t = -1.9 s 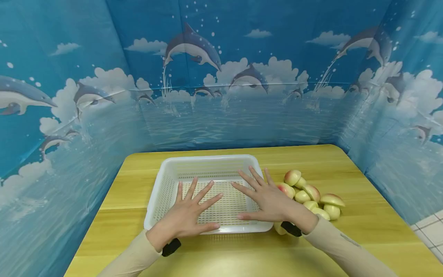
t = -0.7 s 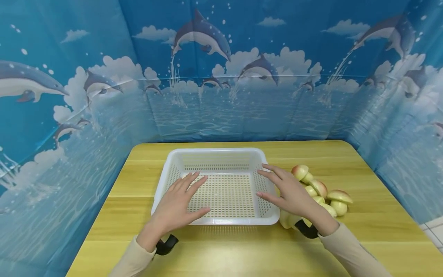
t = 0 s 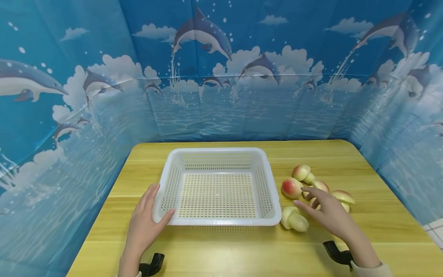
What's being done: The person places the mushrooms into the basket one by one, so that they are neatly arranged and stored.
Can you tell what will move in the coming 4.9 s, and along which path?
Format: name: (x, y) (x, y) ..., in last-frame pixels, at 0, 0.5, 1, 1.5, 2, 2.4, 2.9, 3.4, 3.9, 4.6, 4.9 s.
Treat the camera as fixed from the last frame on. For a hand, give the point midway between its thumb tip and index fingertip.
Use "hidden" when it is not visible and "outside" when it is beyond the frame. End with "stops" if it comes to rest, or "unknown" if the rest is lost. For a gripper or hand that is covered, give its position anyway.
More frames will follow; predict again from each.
right hand: (303, 195) (308, 211) (308, 220) (305, 224) (304, 221) (306, 225) (305, 222) (300, 218) (303, 224) (303, 222) (302, 220)

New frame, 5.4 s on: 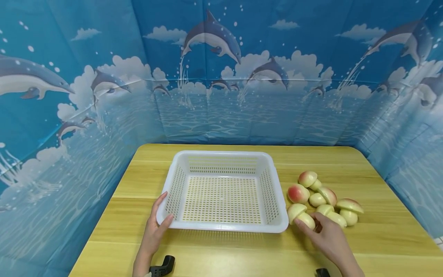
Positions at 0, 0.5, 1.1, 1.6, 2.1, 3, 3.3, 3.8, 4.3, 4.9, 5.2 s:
pale yellow mushroom with red-tinted cap: (300, 216) (299, 210) (300, 199) (296, 189) (287, 178) (264, 167) (256, 166) (239, 169) (229, 167) (218, 167) (214, 167)
right hand: (309, 223) (307, 216) (308, 203) (303, 196) (294, 185) (272, 173) (264, 173) (247, 174) (236, 172) (226, 172) (222, 172)

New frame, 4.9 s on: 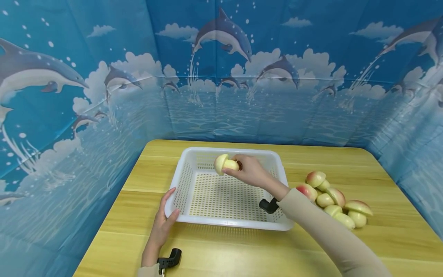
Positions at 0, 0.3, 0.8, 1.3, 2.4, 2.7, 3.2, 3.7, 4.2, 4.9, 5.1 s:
pale yellow mushroom with red-tinted cap: (226, 165) (222, 164) (218, 167) (216, 171) (210, 178) (208, 178) stops
right hand: (233, 169) (230, 169) (226, 171) (225, 175) (218, 180) (216, 180) stops

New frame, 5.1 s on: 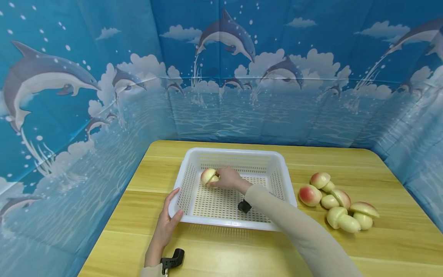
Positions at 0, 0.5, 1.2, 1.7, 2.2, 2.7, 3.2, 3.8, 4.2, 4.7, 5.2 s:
right hand: (219, 183) (220, 184) (228, 178) (241, 164) (254, 154) (276, 147) (299, 147) (317, 153) (324, 160) (330, 172) (332, 178)

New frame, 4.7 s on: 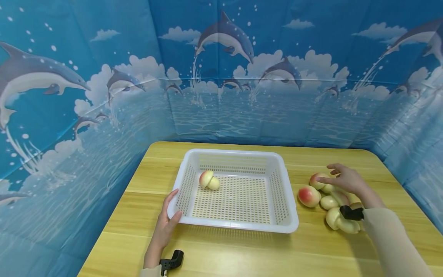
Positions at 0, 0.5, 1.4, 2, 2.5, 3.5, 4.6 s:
pale yellow mushroom with red-tinted cap: (321, 183) (321, 183) (321, 181) (321, 183) (324, 181) (323, 169) (310, 158)
right hand: (329, 172) (332, 179) (328, 179) (327, 181) (329, 179) (329, 169) (315, 158)

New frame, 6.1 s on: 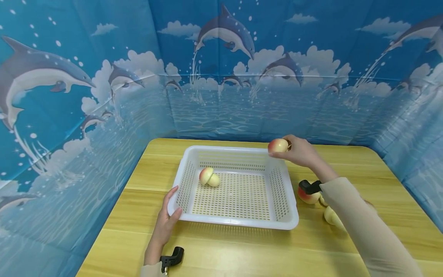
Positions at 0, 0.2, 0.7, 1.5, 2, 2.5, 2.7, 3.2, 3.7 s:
pale yellow mushroom with red-tinted cap: (279, 147) (271, 146) (253, 151) (240, 162) (235, 167) (233, 172) (231, 174) stops
right hand: (283, 148) (275, 148) (258, 153) (244, 164) (240, 171) (238, 176) stops

